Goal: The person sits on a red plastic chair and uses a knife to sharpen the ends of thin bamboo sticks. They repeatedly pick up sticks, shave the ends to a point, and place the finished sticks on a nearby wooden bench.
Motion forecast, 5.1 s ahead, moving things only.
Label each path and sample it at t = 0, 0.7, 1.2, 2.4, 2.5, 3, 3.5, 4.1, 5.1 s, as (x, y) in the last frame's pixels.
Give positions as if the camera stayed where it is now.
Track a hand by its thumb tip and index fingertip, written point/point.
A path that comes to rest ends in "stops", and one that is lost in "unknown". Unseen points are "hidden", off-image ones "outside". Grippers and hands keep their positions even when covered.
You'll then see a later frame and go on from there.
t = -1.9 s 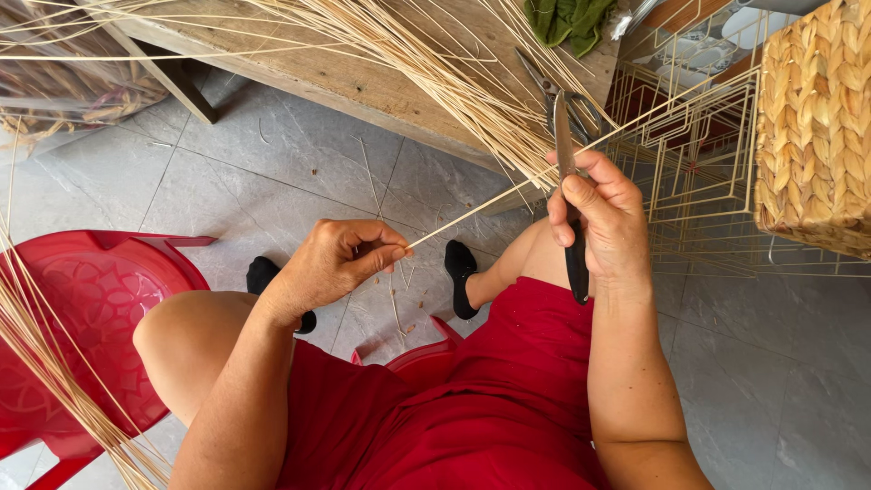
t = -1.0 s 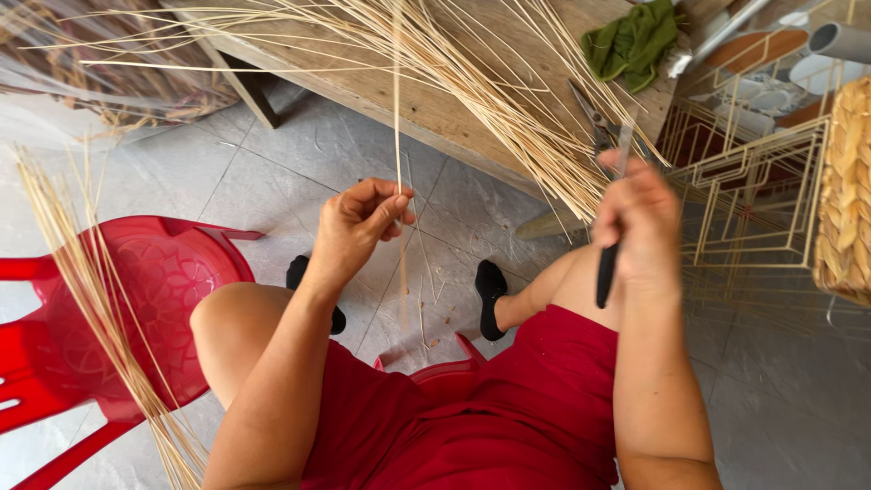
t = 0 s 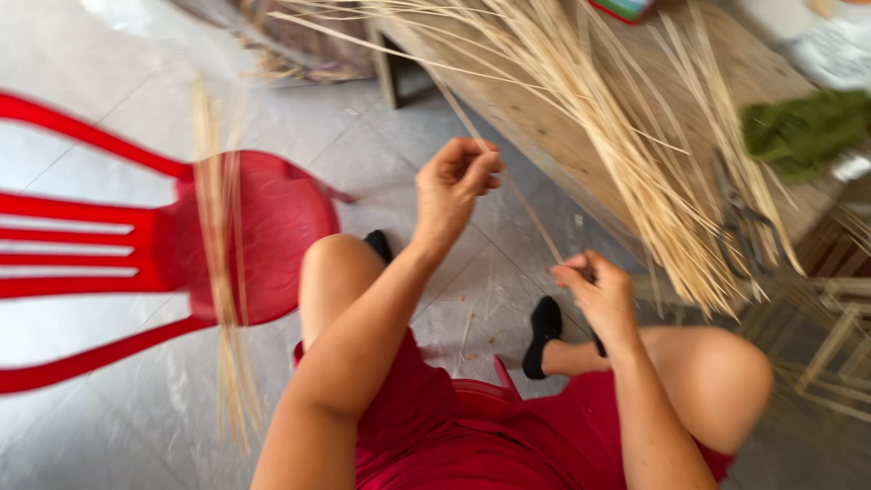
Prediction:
black-handled knife: (592, 306) (615, 244) (609, 284) (729, 250) (793, 203) (764, 166) (689, 165) (729, 150) (579, 228)
thin bamboo stick: (476, 139) (460, 188) (575, 238) (718, 153) (778, 131) hidden hidden hidden hidden
thin bamboo stick: hidden hidden hidden hidden hidden hidden hidden (692, 102) (506, 142)
left hand: (492, 153)/(493, 151) (498, 213)/(499, 200) (558, 250)/(570, 234) (445, 122)/(442, 105) (446, 127)/(447, 113) (463, 137)/(468, 128) (461, 142)/(469, 136) (463, 145)/(471, 139) (524, 185)/(540, 166)
right hand: (559, 267)/(560, 269) (585, 251)/(587, 248) (592, 264)/(582, 240) (702, 226)/(705, 221) (779, 189)/(784, 191) (751, 165)/(760, 165) (675, 168)/(687, 173) (710, 143)/(706, 136) (572, 220)/(576, 209)

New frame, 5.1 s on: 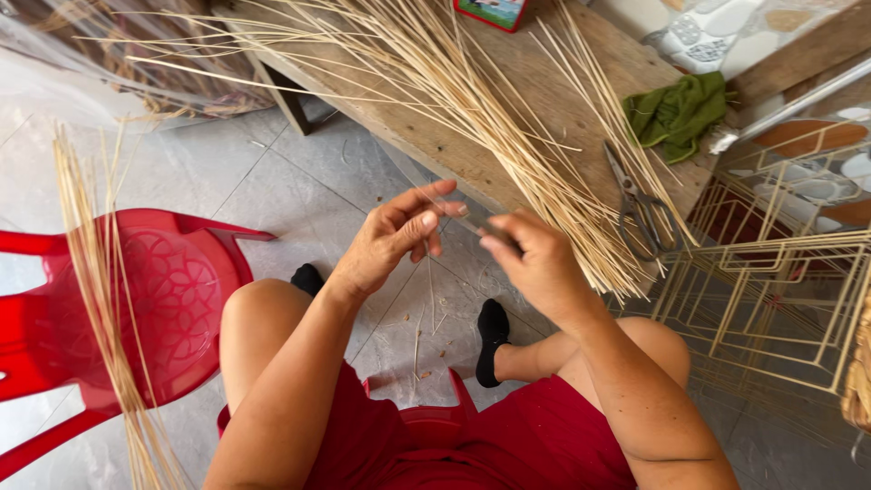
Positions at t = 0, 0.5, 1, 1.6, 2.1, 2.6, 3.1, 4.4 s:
black-handled knife: (501, 241) (559, 220) (631, 194) (565, 172) (579, 149) stops
large metal scissors: (636, 201) (636, 201) (636, 201) (636, 201) (636, 201) (651, 202) (680, 246) (527, 239)
thin bamboo stick: (408, 170) (245, 164) (189, 193) (258, 165) (301, 153) (312, 156) (304, 161) (257, 174)
left hand: (432, 213)/(448, 189) (302, 162)/(306, 137) (206, 176)/(207, 156) (213, 169)/(215, 151) (227, 155)/(231, 139) (256, 152)/(261, 138) (257, 156)/(264, 141) (269, 161)/(276, 146)
right hand: (488, 238)/(490, 227) (525, 220)/(523, 212) (603, 163)/(598, 168) (547, 172)/(554, 143) (657, 181)/(656, 166) (646, 217)/(663, 200) (641, 227)/(668, 197) (515, 241)/(527, 198)

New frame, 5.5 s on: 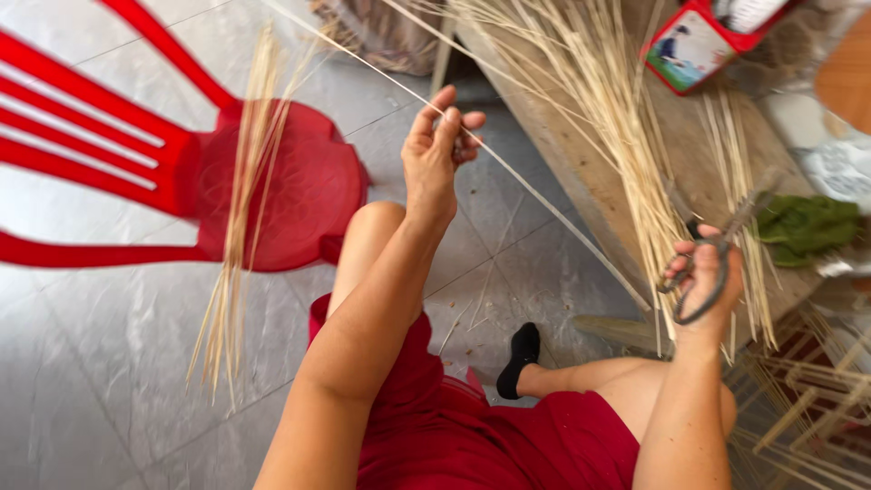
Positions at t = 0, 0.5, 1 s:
large metal scissors: (719, 249) (705, 248) (801, 272)
left hand: (451, 114)/(451, 93) (265, 181)/(270, 183) (255, 187)/(235, 159)
right hand: (709, 242)/(705, 228) (705, 244)/(701, 235) (764, 265)/(775, 259)

